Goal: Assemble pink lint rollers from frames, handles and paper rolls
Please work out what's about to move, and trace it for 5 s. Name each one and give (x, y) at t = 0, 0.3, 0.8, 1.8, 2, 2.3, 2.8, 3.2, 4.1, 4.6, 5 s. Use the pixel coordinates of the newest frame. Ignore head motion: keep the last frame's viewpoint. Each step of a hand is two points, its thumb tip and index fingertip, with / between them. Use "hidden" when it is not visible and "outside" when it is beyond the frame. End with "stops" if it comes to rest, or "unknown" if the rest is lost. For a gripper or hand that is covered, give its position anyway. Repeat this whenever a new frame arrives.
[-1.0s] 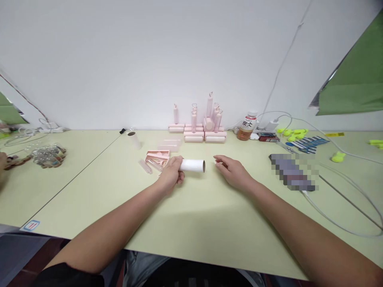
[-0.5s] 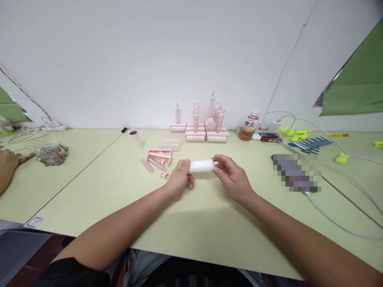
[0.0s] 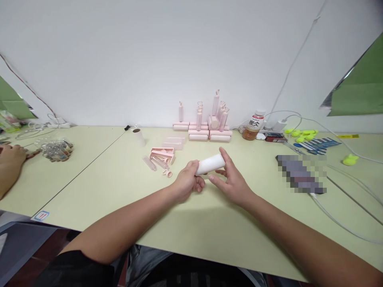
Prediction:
white paper roll: (210, 164) (213, 161) (224, 166) (225, 168) (222, 168) (223, 171) (216, 185) (216, 187) (214, 183) (217, 165) (216, 163)
pink roller frame: (160, 157) (160, 157) (170, 155) (194, 151) (213, 149) (215, 154) (204, 179) (208, 177) (207, 183) (212, 171) (213, 170)
translucent pink handle: (160, 163) (160, 163) (160, 163) (160, 163) (160, 163) (160, 163) (160, 163) (160, 163) (160, 163) (160, 163) (173, 167)
left hand: (199, 159)/(201, 165) (204, 161)/(208, 168) (176, 158)/(179, 156) (194, 144)/(192, 147) (211, 152)/(208, 157) (211, 154)/(211, 159) (215, 171)/(216, 159) (214, 175)/(211, 169) (223, 187)/(219, 162) (176, 167)/(176, 163) (175, 169)/(174, 170)
right hand: (209, 175)/(220, 148) (206, 179)/(215, 148) (218, 170)/(219, 154) (240, 154)/(207, 161) (236, 155)/(205, 163) (235, 154)/(204, 163) (219, 164)/(202, 176) (216, 171)/(205, 182) (218, 165)/(205, 186) (216, 171)/(217, 168) (221, 167)/(223, 161)

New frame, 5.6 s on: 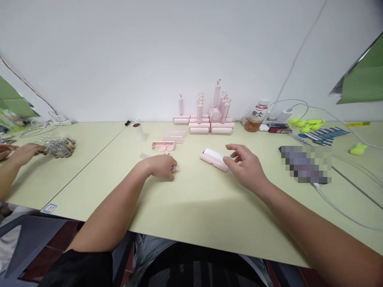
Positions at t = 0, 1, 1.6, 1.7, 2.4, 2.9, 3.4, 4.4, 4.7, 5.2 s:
white paper roll: (215, 156) (215, 156) (215, 156) (215, 156) (217, 156) (226, 150) (225, 150) (226, 151) (226, 153) (225, 154)
pink roller frame: (213, 163) (213, 163) (213, 163) (213, 163) (212, 162) (219, 156) (218, 156) (217, 156) (216, 157) (215, 159)
translucent pink handle: (174, 167) (195, 160) (200, 163) (199, 163) (202, 161) (206, 160) (208, 161) (208, 162) stops
pink heart-loop handle cap: hidden (180, 141) (179, 152) (181, 153) hidden hidden hidden hidden hidden hidden
left hand: (173, 180)/(170, 174) (183, 135)/(186, 150) (197, 148)/(195, 158) (197, 149)/(195, 159) (203, 161)/(201, 165) (203, 160)/(206, 165) (207, 167)/(206, 164) (206, 162)/(206, 174) (206, 162)/(204, 175) (206, 164)/(201, 175)
right hand: (225, 158)/(224, 149) (202, 176)/(212, 182) (206, 177)/(216, 185) (206, 178)/(216, 186) (216, 165)/(217, 152) (223, 157)/(219, 154) (223, 157)/(218, 154) (222, 159)/(220, 152) (220, 162)/(221, 152) (218, 163)/(217, 154)

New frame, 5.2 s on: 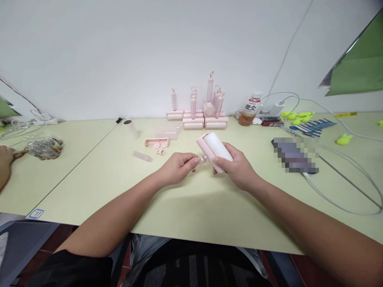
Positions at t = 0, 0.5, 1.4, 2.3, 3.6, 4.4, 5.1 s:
white paper roll: (218, 149) (217, 150) (207, 148) (206, 149) (208, 147) (206, 147) (211, 144)
translucent pink handle: (199, 161) (198, 161) (224, 181) (222, 181) (223, 180) (226, 179) (229, 177)
translucent roller cover: (170, 129) (170, 129) (172, 129) (181, 131) (204, 135) (208, 139) (211, 136)
translucent roller cover: (167, 135) (167, 135) (167, 135) (177, 140) (179, 155) stops
left hand: (200, 160)/(196, 171) (201, 159)/(196, 169) (169, 137)/(168, 128) (183, 132)/(181, 127) (201, 137)/(209, 132) (207, 140)/(210, 140) (208, 134)/(211, 132)
right hand: (212, 158)/(212, 149) (211, 157)/(211, 149) (205, 164)/(210, 170) (204, 166)/(212, 172) (205, 162)/(208, 167) (208, 158)/(206, 166) (211, 155)/(209, 162)

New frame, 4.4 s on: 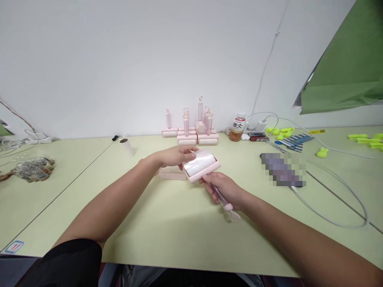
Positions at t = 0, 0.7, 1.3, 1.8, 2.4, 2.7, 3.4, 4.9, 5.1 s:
white paper roll: (199, 164) (204, 161) (206, 161) (213, 155) (170, 139) stops
pink roller frame: (204, 171) (208, 168) (209, 169) (213, 160) (170, 134) (166, 132) (171, 133) (168, 134) (168, 134)
translucent pink handle: (220, 196) (223, 194) (222, 195) (225, 184) (165, 123) (162, 121) (168, 122) (166, 125) (166, 125)
pink heart-loop handle cap: (232, 212) (234, 211) (232, 212) (232, 199) (162, 112) (158, 110) (166, 115) stops
translucent roller cover: (200, 156) (203, 153) (207, 158) (213, 153) (170, 141) stops
left hand: (200, 158)/(203, 156) (200, 151)/(204, 149) (205, 162)/(210, 155) (223, 185)/(227, 182) (167, 128)/(165, 127) (162, 125)/(160, 124) (170, 126)/(167, 124) (152, 174)/(149, 176) (147, 167)/(144, 168)
right hand: (202, 175)/(201, 182) (204, 172)/(203, 179) (203, 173)/(205, 180) (215, 158)/(209, 169) (208, 166)/(199, 174) (203, 172)/(197, 179) (200, 179)/(195, 183) (196, 190)/(193, 191) (196, 190)/(193, 191)

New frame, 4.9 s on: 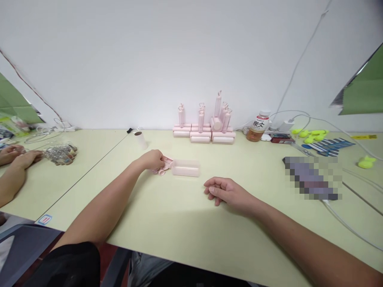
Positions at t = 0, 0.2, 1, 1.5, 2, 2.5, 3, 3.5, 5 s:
white paper roll: (141, 140) (141, 140) (205, 155) (231, 171) (225, 176) (217, 190) (218, 201) (216, 201) (222, 182)
round pink end cap: hidden hidden hidden hidden (166, 161) (191, 165) (204, 180) (205, 184) (219, 165)
left hand: (163, 168)/(161, 170) (159, 161)/(156, 162) (193, 151)/(185, 156) (169, 167)/(169, 162) (168, 162)/(168, 158) (193, 167)/(193, 162) (206, 190)/(205, 179) (206, 199)/(214, 175) (165, 157)/(163, 152)
right hand: (208, 188)/(205, 189) (208, 189)/(205, 189) (216, 178)/(212, 165) (226, 170)/(223, 165) (220, 178)/(218, 174) (212, 193)/(212, 187) (211, 203)/(213, 200) (212, 205)/(213, 202) (216, 176)/(221, 182)

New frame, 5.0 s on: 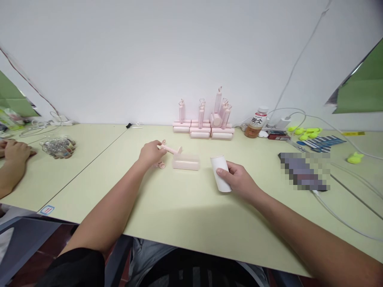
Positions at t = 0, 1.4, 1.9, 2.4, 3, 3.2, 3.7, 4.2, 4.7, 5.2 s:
white paper roll: (221, 175) (219, 164) (218, 163) (217, 163) (223, 165) (225, 163) (228, 166) (221, 172) (219, 177) (215, 182)
pink roller frame: (171, 150) (171, 150) (171, 150) (171, 150) (170, 150) (170, 148) (200, 171) (204, 178) (211, 183) (210, 185)
round pink end cap: (218, 159) (237, 165) (236, 165) (234, 165) (236, 164) (237, 162) (244, 158) (228, 156) (225, 160) (220, 165)
round pink end cap: hidden (200, 164) (201, 160) (201, 159) (211, 167) (213, 164) (213, 176) (214, 188) (215, 193) (212, 195)
left hand: (164, 152)/(162, 147) (202, 170)/(198, 158) (204, 171)/(195, 146) (210, 175)/(200, 152) (163, 142)/(158, 140) (163, 140)/(162, 143) (204, 144)/(192, 151) (223, 148)/(202, 157) (234, 159)/(215, 164) (229, 168)/(219, 170)
right hand: (214, 169)/(220, 175) (222, 166)/(228, 161) (222, 164)/(221, 161) (236, 160)/(222, 149) (235, 158)/(219, 158) (238, 156)/(221, 157) (245, 149)/(216, 159) (234, 153)/(208, 171) (229, 155)/(202, 167) (221, 161)/(205, 169)

